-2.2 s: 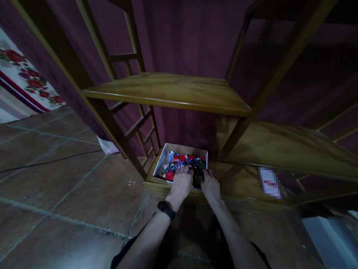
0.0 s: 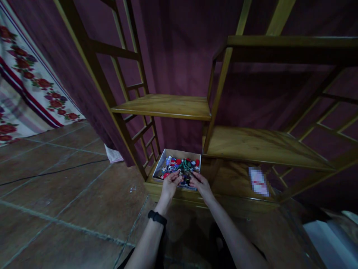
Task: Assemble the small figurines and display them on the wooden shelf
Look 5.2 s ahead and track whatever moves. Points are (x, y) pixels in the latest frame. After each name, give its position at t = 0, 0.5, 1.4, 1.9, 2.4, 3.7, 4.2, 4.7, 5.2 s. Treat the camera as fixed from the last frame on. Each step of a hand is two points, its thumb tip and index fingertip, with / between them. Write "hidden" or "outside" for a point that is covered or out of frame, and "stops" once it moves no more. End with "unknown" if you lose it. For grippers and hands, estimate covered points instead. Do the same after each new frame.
green figurine: (186, 170) (186, 169) (188, 169) (190, 169) (194, 173) (192, 177) (194, 186) (204, 211) (208, 216)
left hand: (184, 177)/(181, 174) (181, 176)/(181, 175) (183, 175)/(182, 174) (187, 179)/(184, 175) (187, 184)/(191, 178) (187, 187)/(187, 182) (195, 201)/(190, 195) (205, 236)/(200, 228) (212, 241)/(205, 235)
right hand: (191, 178)/(191, 173) (193, 176)/(193, 172) (195, 175)/(196, 168) (195, 177)/(196, 173) (195, 180)/(196, 178) (194, 186)/(197, 182) (203, 201)/(204, 193) (214, 229)/(216, 219) (217, 233)/(221, 222)

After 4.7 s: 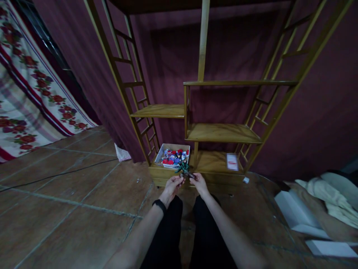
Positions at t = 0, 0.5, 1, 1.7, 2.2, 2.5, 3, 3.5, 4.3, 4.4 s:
green figurine: (185, 170) (187, 173) (190, 174) (188, 172) (187, 171) (187, 171) (190, 173) (194, 170) (192, 182) (193, 184)
left hand: (184, 180)/(182, 179) (187, 181)/(185, 182) (191, 184)/(188, 185) (187, 178)/(186, 181) (186, 178)/(186, 182) (187, 180)/(185, 183) (189, 182)/(186, 182) (184, 178)/(183, 177) (187, 187)/(189, 183) (186, 187)/(189, 181)
right hand: (190, 179)/(193, 176) (192, 180)/(196, 178) (194, 181)/(197, 178) (193, 182)/(195, 178) (191, 181)/(194, 180) (191, 180)/(194, 179) (193, 179)/(194, 177) (194, 178)/(194, 176) (193, 185)/(193, 181) (193, 187)/(194, 180)

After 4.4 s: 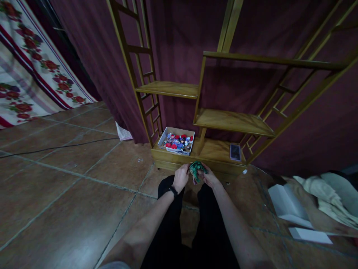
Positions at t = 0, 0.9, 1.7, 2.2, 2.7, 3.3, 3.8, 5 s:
green figurine: (196, 170) (197, 168) (194, 157) (193, 156) (192, 156) (193, 156) (195, 158) (196, 162)
left hand: (189, 171)/(193, 166) (190, 169)/(194, 161) (192, 165)/(192, 162) (191, 164)/(190, 160) (190, 164)/(191, 162) (193, 166)/(192, 162) (192, 164)/(192, 160) (196, 169)/(197, 164)
right hand: (197, 172)/(197, 165) (198, 169)/(199, 164) (198, 163)/(201, 163) (201, 162)/(201, 162) (202, 164)/(201, 161) (200, 163)/(201, 157) (202, 162)/(199, 164) (203, 162)/(202, 163)

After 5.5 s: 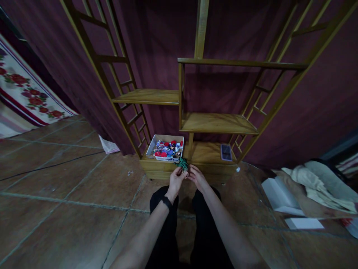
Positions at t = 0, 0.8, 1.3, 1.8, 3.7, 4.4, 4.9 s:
green figurine: (182, 165) (190, 165) (186, 164) (189, 165) (194, 166) (195, 169) (195, 171)
left hand: (188, 173)/(186, 168) (183, 170)/(183, 167) (181, 172)/(180, 169) (183, 177)/(185, 170) (188, 174)/(185, 174) (189, 179)/(187, 178) (186, 179)/(185, 179)
right hand: (191, 169)/(190, 166) (192, 171)/(191, 170) (190, 171)/(190, 168) (191, 171)/(191, 167) (192, 171)/(195, 168) stops

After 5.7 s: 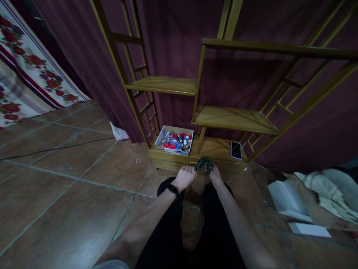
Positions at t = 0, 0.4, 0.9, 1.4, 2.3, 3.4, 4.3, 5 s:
green figurine: (204, 164) (203, 159) (202, 154) (196, 156) (198, 158) stops
left hand: (197, 172)/(194, 172) (197, 167)/(196, 166) (200, 162)/(197, 161) (195, 163)/(194, 163) (197, 165)/(194, 166) (195, 165)/(195, 161) stops

